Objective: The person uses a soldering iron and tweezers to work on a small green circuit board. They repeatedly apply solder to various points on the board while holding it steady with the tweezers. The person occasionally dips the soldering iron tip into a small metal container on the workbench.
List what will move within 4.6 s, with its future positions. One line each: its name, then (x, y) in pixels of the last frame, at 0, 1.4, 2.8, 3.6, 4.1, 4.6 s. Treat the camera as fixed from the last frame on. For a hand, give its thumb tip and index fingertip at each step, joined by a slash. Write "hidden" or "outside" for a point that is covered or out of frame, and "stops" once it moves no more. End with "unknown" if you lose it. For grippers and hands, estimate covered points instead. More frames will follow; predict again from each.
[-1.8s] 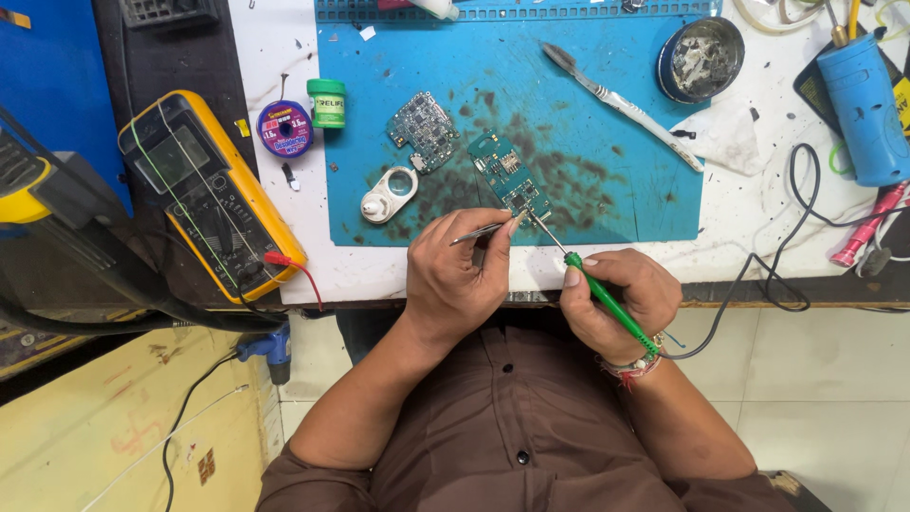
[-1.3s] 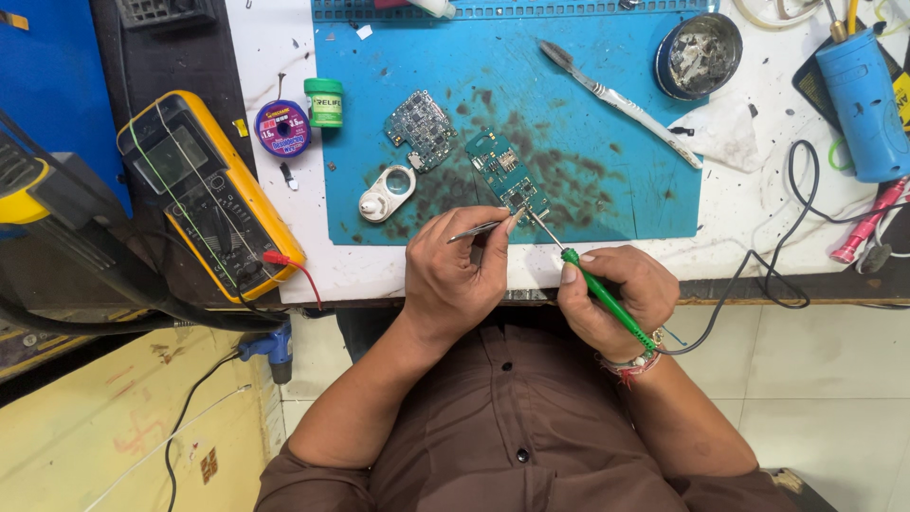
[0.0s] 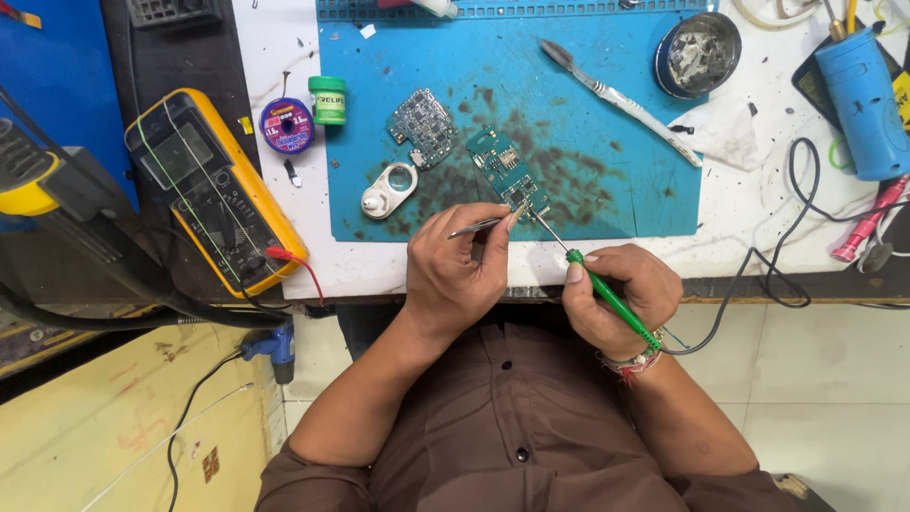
green soldering iron: (593, 277) (629, 285) (591, 268) (578, 268) stops
metal tweezers: (486, 223) (441, 201) (466, 203) stops
long green circuit board: (508, 174) (527, 179) (528, 171) stops
left hand: (508, 220)/(501, 211) (483, 202)/(478, 187) (495, 199)/(485, 197) stops
right hand: (578, 262)/(595, 261) (609, 254)/(624, 210) (573, 259)/(588, 250) (558, 255)/(573, 251) stops

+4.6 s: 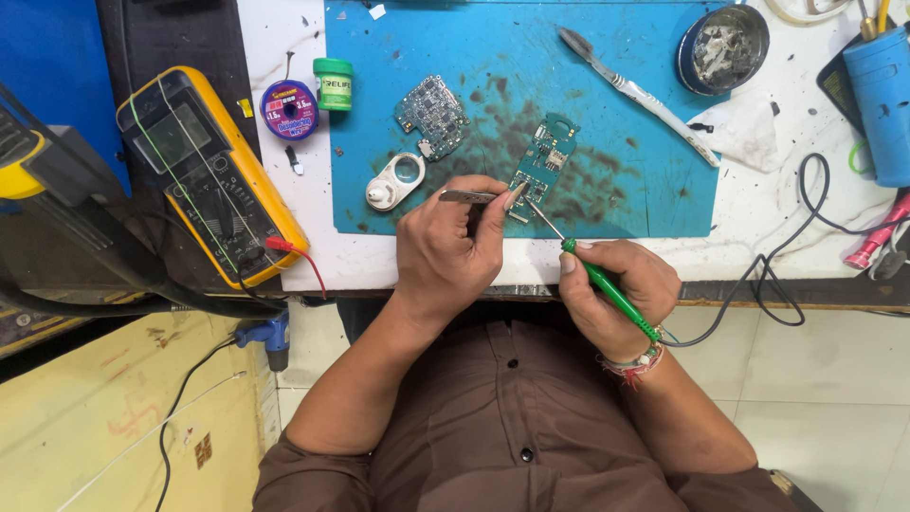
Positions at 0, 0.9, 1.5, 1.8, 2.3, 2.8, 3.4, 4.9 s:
green soldering iron: (589, 267) (588, 269) (667, 283) (677, 285) (650, 281) (598, 266) stops
right hand: (571, 252)/(585, 248) (567, 256)/(580, 251) (653, 257)/(670, 257) (663, 261)/(681, 266) (637, 263)/(652, 258) (579, 251)/(594, 246) stops

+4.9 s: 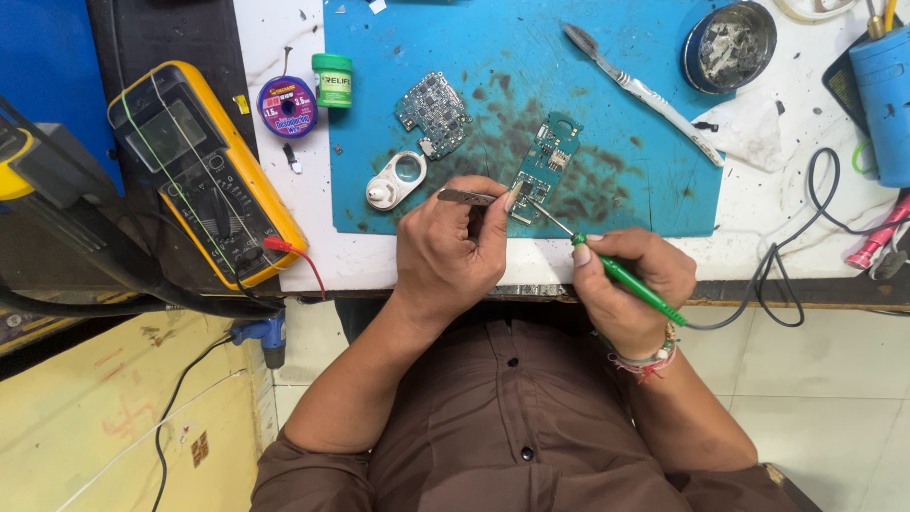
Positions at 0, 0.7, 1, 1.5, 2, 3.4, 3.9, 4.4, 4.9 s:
green soldering iron: (604, 262) (615, 243) (615, 244) (618, 242) (618, 241) (606, 261) stops
right hand: (582, 245)/(596, 241) (597, 232)/(609, 230) (597, 232)/(606, 229) (600, 230)/(608, 228) (599, 229)/(607, 224) (584, 245)/(598, 239) stops

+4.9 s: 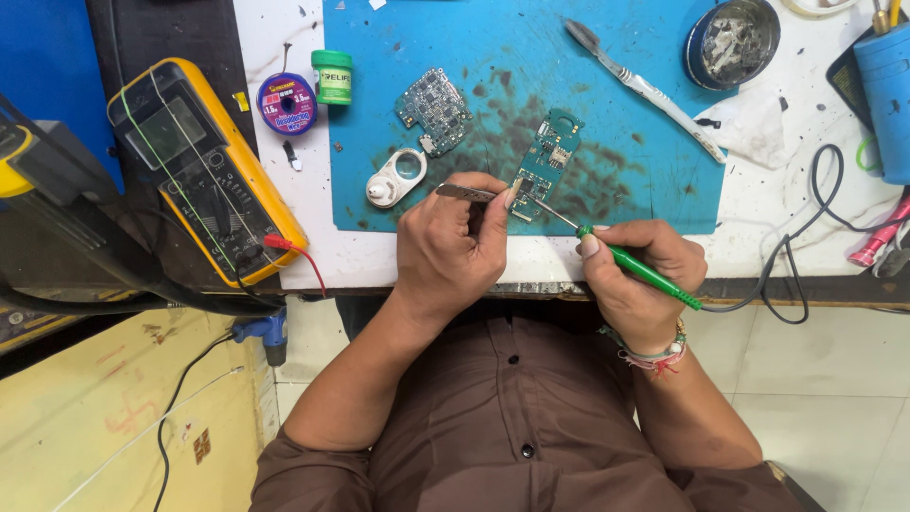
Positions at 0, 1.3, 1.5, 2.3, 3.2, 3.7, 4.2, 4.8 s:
green soldering iron: (611, 252) (613, 245) (624, 247) (628, 254) (599, 272) (585, 265) stops
right hand: (590, 236)/(605, 233) (595, 234)/(606, 229) (605, 230)/(616, 228) (600, 231)/(598, 212) (582, 252)/(595, 245) (567, 252)/(583, 248) stops

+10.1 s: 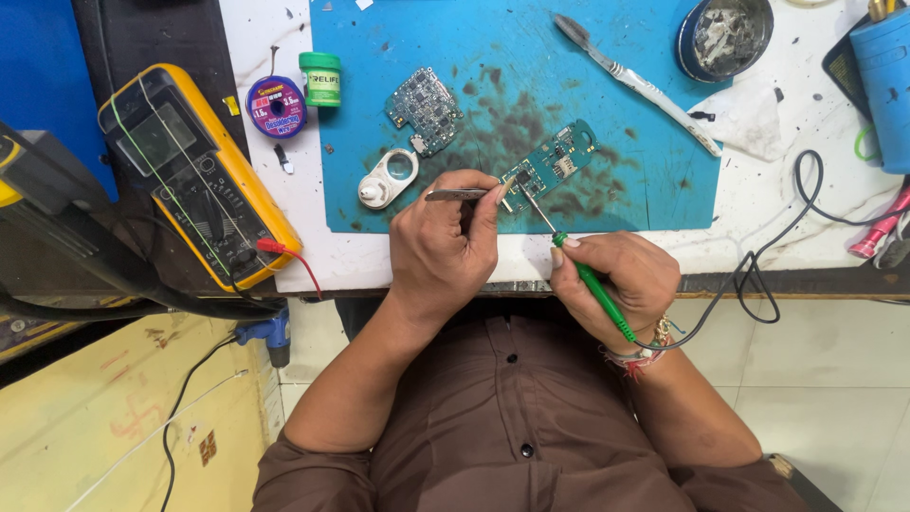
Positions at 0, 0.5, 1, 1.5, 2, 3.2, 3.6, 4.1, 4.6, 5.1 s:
green soldering iron: (577, 263) (577, 265) (578, 265) (576, 264) (578, 266) (841, 139) (792, 93) (679, 201) (665, 202) (664, 203)
metal tweezers: (468, 193) (468, 193) (468, 193) (467, 193) (467, 193) (472, 199) (456, 204) (560, 264) (587, 267) (583, 264)
small round metal tin: (724, 36) (724, 36) (724, 36) (724, 36) (724, 36) (724, 36) (716, 80) (596, 214) (588, 212) (589, 213)
left hand: (499, 189)/(486, 188) (500, 190)/(485, 189) (500, 189)/(485, 188) (499, 190)/(484, 189) (499, 189)/(484, 188) (512, 195)/(500, 180) (499, 201)/(486, 180) (585, 246)/(588, 229) (579, 241)/(596, 216) (584, 233)/(598, 216)
right hand: (559, 251)/(570, 246) (559, 251)/(571, 246) (559, 251)/(569, 246) (557, 251)/(569, 247) (559, 250)/(571, 246) (807, 112)/(842, 86) (680, 118)/(806, 42) (578, 234)/(673, 194) (583, 239)/(658, 200) (581, 239)/(659, 200)

